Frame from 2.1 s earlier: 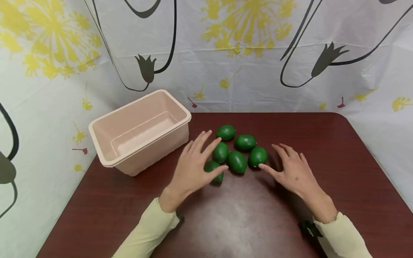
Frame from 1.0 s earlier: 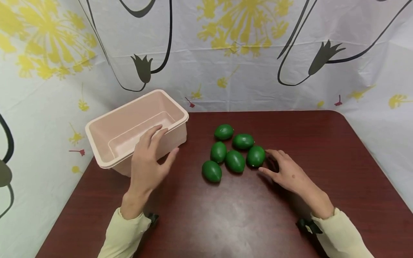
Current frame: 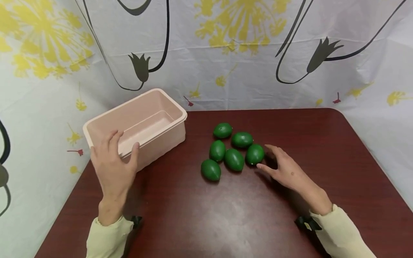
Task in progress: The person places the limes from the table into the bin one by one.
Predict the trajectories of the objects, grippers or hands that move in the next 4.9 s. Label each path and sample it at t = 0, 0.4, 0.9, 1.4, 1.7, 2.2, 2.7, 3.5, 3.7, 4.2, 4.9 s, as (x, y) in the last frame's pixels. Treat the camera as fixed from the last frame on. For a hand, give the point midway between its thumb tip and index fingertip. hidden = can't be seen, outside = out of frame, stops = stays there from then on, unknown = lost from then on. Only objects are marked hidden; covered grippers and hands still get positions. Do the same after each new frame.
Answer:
green lime: (255, 155) (255, 155) (255, 155) (255, 155) (255, 155) (255, 155) (256, 155) (256, 148) (254, 146) (252, 145) (242, 143)
left hand: (133, 137) (119, 140) (112, 145) (108, 145) stops
right hand: (266, 155) (264, 154) (262, 154) (261, 154) (260, 153) (259, 153) (260, 154) (259, 147) (258, 146) (255, 145) (247, 144)

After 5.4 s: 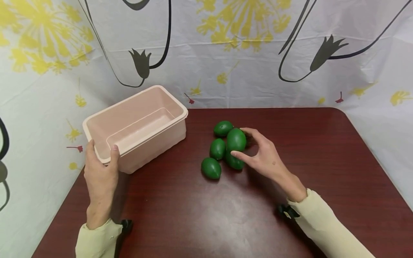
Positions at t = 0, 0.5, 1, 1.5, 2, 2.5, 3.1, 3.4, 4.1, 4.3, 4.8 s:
green lime: (236, 141) (227, 141) (220, 141) (214, 140) (209, 138) (204, 136) (201, 135) (199, 134) (194, 133) stops
right hand: (239, 142) (230, 142) (223, 141) (217, 139) (212, 137) (208, 136) (205, 135) (203, 134) (199, 133) stops

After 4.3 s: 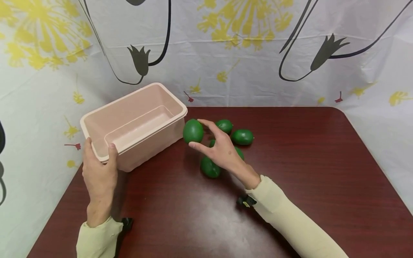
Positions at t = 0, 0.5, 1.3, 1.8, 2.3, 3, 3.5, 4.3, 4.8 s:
green lime: (193, 132) (192, 133) (188, 131) (183, 132) (182, 129) (179, 127) (174, 123) (171, 120) (168, 121)
right hand: (197, 132) (196, 132) (191, 130) (186, 129) (185, 129) (182, 126) (177, 121) (173, 119) (171, 119)

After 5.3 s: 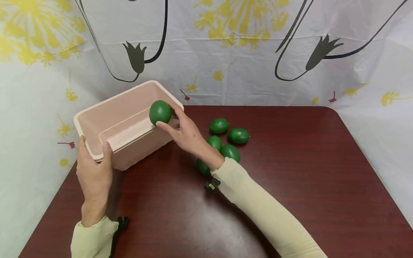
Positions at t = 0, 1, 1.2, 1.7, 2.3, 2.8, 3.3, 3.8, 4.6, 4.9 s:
green lime: (160, 113) (125, 140) stops
right hand: (165, 112) (164, 109) (165, 112) (166, 114) (187, 115) (199, 117) (211, 119) (219, 121) (228, 125) (232, 125)

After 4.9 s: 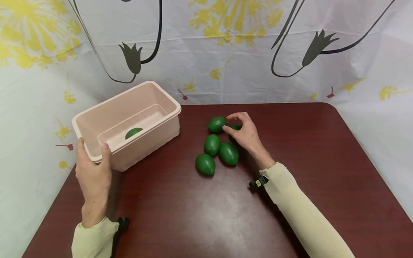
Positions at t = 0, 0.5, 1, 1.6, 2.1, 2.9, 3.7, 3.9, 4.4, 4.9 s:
green lime: (236, 130) (236, 130) (236, 130) (238, 133) (237, 129) (230, 122) (217, 121) (215, 121) (212, 120) (206, 119)
right hand: (229, 123) (236, 126) (237, 128) (239, 131) (238, 126) (230, 120) (218, 120) (216, 120) (213, 120) (207, 119)

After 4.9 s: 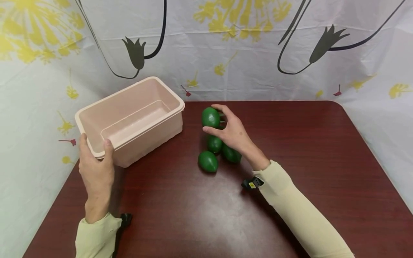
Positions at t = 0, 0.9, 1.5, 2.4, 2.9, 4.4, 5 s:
green lime: (211, 118) (205, 120) (198, 121) (187, 120) (183, 117) (175, 109) (173, 107)
right hand: (211, 117) (205, 119) (198, 121) (188, 119) (185, 117) (178, 109) (178, 108)

